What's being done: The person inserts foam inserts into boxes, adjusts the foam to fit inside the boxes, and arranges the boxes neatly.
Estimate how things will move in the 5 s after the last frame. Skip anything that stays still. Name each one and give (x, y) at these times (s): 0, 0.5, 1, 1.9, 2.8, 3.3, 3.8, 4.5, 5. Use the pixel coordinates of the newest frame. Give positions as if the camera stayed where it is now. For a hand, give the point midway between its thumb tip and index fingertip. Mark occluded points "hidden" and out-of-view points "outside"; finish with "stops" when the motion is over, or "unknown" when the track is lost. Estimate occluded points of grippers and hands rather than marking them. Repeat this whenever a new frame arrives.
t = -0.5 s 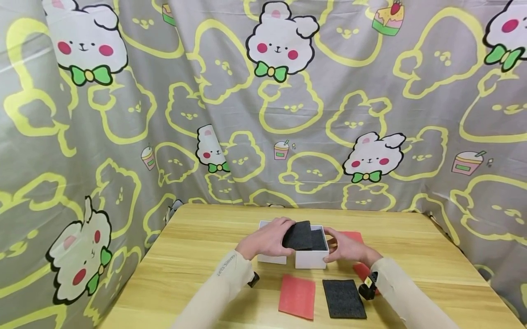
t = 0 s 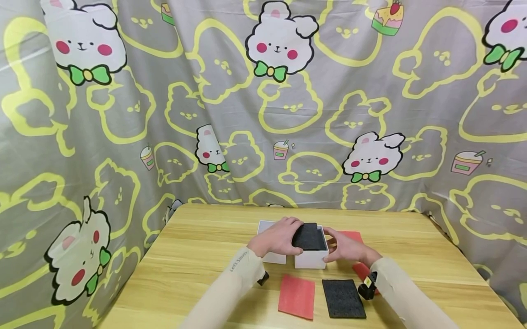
black foam square: (306, 237) (310, 237) (312, 238) (310, 238) (310, 238) (311, 238) (315, 237) stops
left hand: (304, 239) (311, 239) (312, 240) (311, 240) (307, 239) (306, 239) (314, 238) (321, 240) (321, 242)

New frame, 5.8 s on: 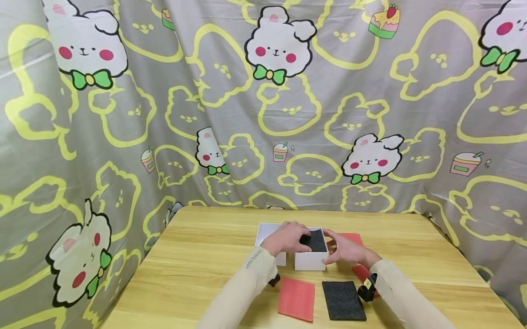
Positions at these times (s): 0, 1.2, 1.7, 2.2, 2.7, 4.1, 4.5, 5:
left hand: (313, 246) (305, 247) (309, 268) (317, 285) (323, 301) (334, 309) stops

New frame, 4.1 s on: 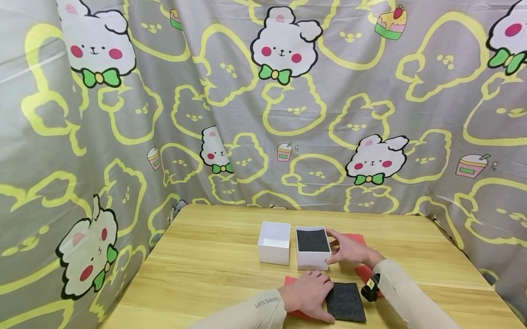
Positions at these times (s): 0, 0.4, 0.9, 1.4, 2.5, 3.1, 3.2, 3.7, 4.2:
black foam square: (345, 302) (341, 302) (339, 306) (327, 298) (313, 245) (314, 241) stops
left hand: (336, 308) (336, 309) (336, 309) (325, 297) (310, 246) (312, 242) stops

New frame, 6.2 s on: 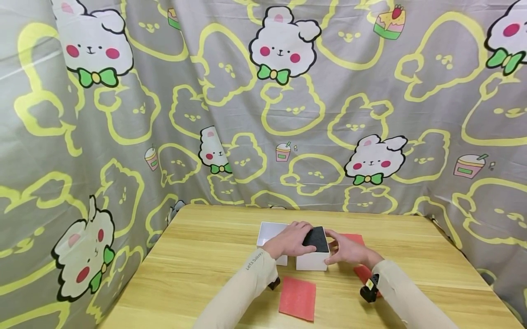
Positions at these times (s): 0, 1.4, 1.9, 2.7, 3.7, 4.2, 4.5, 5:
left hand: (316, 240) (307, 240) (316, 242) (322, 244) (318, 245) (310, 244) (305, 243) (305, 243)

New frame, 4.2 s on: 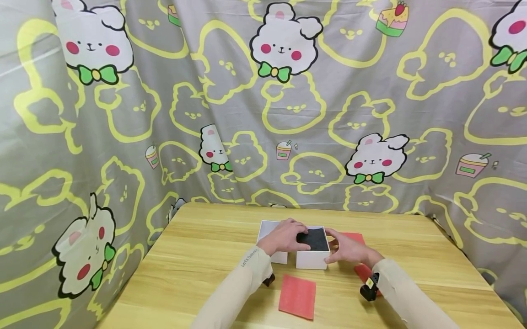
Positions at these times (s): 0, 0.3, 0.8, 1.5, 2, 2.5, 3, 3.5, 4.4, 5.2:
red foam square: (364, 272) (364, 272) (364, 272) (364, 272) (364, 272) (364, 272) (364, 272) (364, 272) (365, 276) (353, 273)
left hand: (310, 243) (305, 241) (305, 242) (287, 235) (278, 234) (273, 234) (270, 236) stops
right hand: (325, 246) (325, 246) (325, 246) (324, 246) (337, 246) (361, 263) (370, 276) (375, 277) (373, 280) (365, 276)

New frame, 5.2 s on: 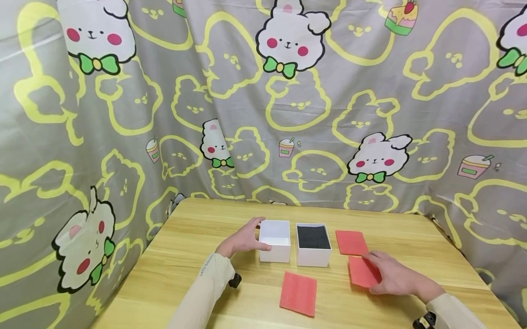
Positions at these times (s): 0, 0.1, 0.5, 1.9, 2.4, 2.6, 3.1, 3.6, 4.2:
red foam square: (366, 272) (362, 269) (354, 256) (303, 234) (292, 233) (289, 232) (285, 230) (280, 232) (277, 232)
right hand: (366, 275) (363, 271) (356, 258) (302, 236) (290, 234) (288, 234) (283, 232) (278, 233) (274, 235)

